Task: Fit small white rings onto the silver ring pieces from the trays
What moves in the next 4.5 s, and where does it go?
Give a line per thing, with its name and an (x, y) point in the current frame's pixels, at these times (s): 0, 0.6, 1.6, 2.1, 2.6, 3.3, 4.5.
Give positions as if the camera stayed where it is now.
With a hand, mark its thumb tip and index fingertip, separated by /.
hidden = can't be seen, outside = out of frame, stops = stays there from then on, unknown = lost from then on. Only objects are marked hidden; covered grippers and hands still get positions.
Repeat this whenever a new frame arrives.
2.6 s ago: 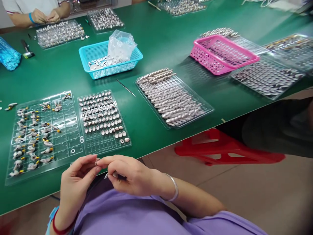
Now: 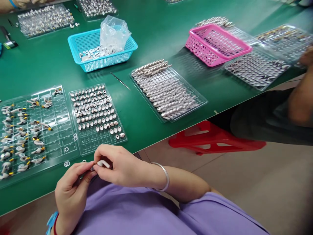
white earbud stem housing with yellow flex cable: (103, 163) (103, 159) (98, 162) (98, 165) (99, 167) (102, 168) (101, 166)
round white and silver earbud cap: (92, 168) (93, 167) (95, 154) (99, 157) (97, 161) (97, 169) (98, 165)
left hand: (92, 171)/(94, 164) (94, 170)/(94, 164) (91, 166)/(89, 163) (95, 167)/(91, 171) (96, 166)/(92, 171) (98, 173)/(101, 168) (96, 168)/(99, 162)
right hand: (96, 168)/(100, 167) (94, 171)/(96, 166) (100, 173)/(94, 161) (97, 179)/(99, 161) (96, 181)/(99, 165) (96, 174)/(98, 171) (104, 168)/(100, 166)

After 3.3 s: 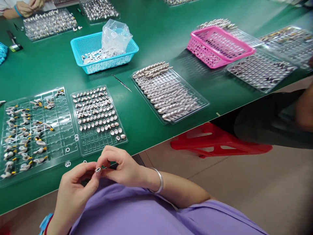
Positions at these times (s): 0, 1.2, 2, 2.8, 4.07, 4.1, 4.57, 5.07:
white earbud stem housing with yellow flex cable: (103, 168) (101, 166) (101, 169) (101, 173) (103, 177) (103, 177) (104, 181) (104, 183)
round white and silver earbud cap: (98, 170) (98, 166) (98, 169) (98, 172) (101, 177) (101, 177) (102, 180) (102, 181)
left hand: (99, 174)/(101, 168) (97, 169)/(100, 163) (100, 170)/(99, 170) (99, 173)/(98, 191) (102, 179)/(103, 195) (102, 179)/(104, 196) (103, 181)/(103, 201) (104, 183)/(106, 201)
right hand: (97, 174)/(99, 171) (104, 168)/(101, 167) (104, 170)/(100, 170) (103, 175)/(99, 175) (109, 176)/(104, 182) (109, 176)/(104, 183) (109, 174)/(104, 184) (109, 177)/(106, 187)

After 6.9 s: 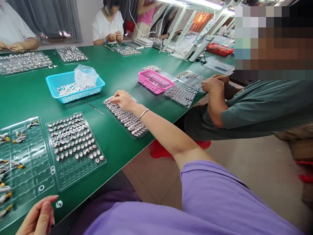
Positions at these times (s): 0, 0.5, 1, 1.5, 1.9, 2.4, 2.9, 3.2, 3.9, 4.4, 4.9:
white earbud stem housing with yellow flex cable: (20, 139) (20, 139) (20, 139) (19, 144) (19, 149) (47, 170) (78, 192) (76, 194) (77, 198) (76, 197) (83, 198)
right hand: (114, 102)/(109, 103) (113, 104)/(112, 105) (112, 103)/(110, 105) (98, 134)/(93, 135) (87, 168)/(79, 172) (72, 220)/(68, 222) (80, 195)/(78, 194) (79, 196)/(71, 197) (79, 203)/(77, 200) (83, 197)/(80, 204) (83, 198)/(83, 203)

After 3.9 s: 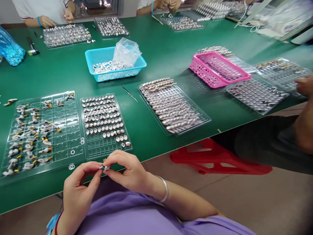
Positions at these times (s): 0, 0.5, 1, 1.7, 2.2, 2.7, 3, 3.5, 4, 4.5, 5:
white earbud stem housing with yellow flex cable: (105, 167) (103, 166) (109, 169) (104, 162) (104, 152) (116, 168) (118, 178) (114, 175) (122, 169) (114, 171) (118, 167)
left hand: (100, 171)/(101, 168) (98, 173)/(98, 169) (100, 175)/(99, 169) (91, 167)/(93, 159) unknown
right hand: (105, 171)/(103, 169) (108, 168)/(105, 172) (109, 169)/(108, 173) (99, 159)/(98, 160) (96, 148)/(98, 149) (109, 167)/(113, 169) (114, 180)/(116, 183) (109, 182)/(111, 181) (114, 174)/(119, 175) (107, 180)/(111, 178) (112, 173)/(116, 173)

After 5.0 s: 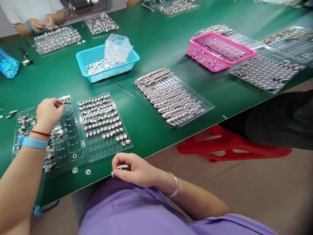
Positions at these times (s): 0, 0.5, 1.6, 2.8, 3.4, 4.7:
white earbud stem housing with yellow flex cable: (120, 167) (121, 168) (123, 168) (118, 167) (117, 164) (113, 167)
round white and silver earbud cap: (123, 143) (113, 132) (106, 160) (108, 170) (108, 173) (106, 169)
left hand: (69, 103)/(65, 109) (110, 135)/(112, 136) (107, 164)/(105, 154) (111, 174)/(109, 167) (105, 174)/(108, 171) (109, 172)/(107, 166)
right hand: (113, 174)/(117, 173) (115, 175)/(118, 173) (117, 173)/(118, 174) (112, 169)/(115, 172) (111, 173)/(112, 167) (114, 168)/(109, 169)

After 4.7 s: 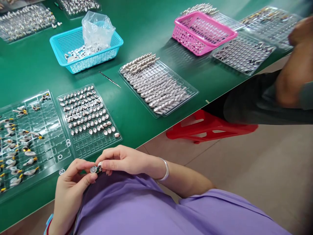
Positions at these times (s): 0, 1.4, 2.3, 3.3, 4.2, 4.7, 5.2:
white earbud stem housing with yellow flex cable: (100, 167) (97, 170) (101, 170) (102, 168) (100, 174) (100, 176) (100, 177)
round white and silver earbud cap: (93, 170) (97, 162) (97, 170) (100, 167) (97, 172) (98, 175) (97, 176)
left hand: (96, 173)/(94, 167) (96, 171)/(90, 173) (99, 173)/(99, 168) (98, 173)/(101, 166) (98, 174)/(99, 180) (96, 178)/(100, 194) (97, 178)/(99, 197)
right hand: (99, 169)/(96, 170) (99, 176)/(98, 164) (99, 175)/(98, 170) (103, 171)/(101, 170) (103, 176)/(96, 178) stops

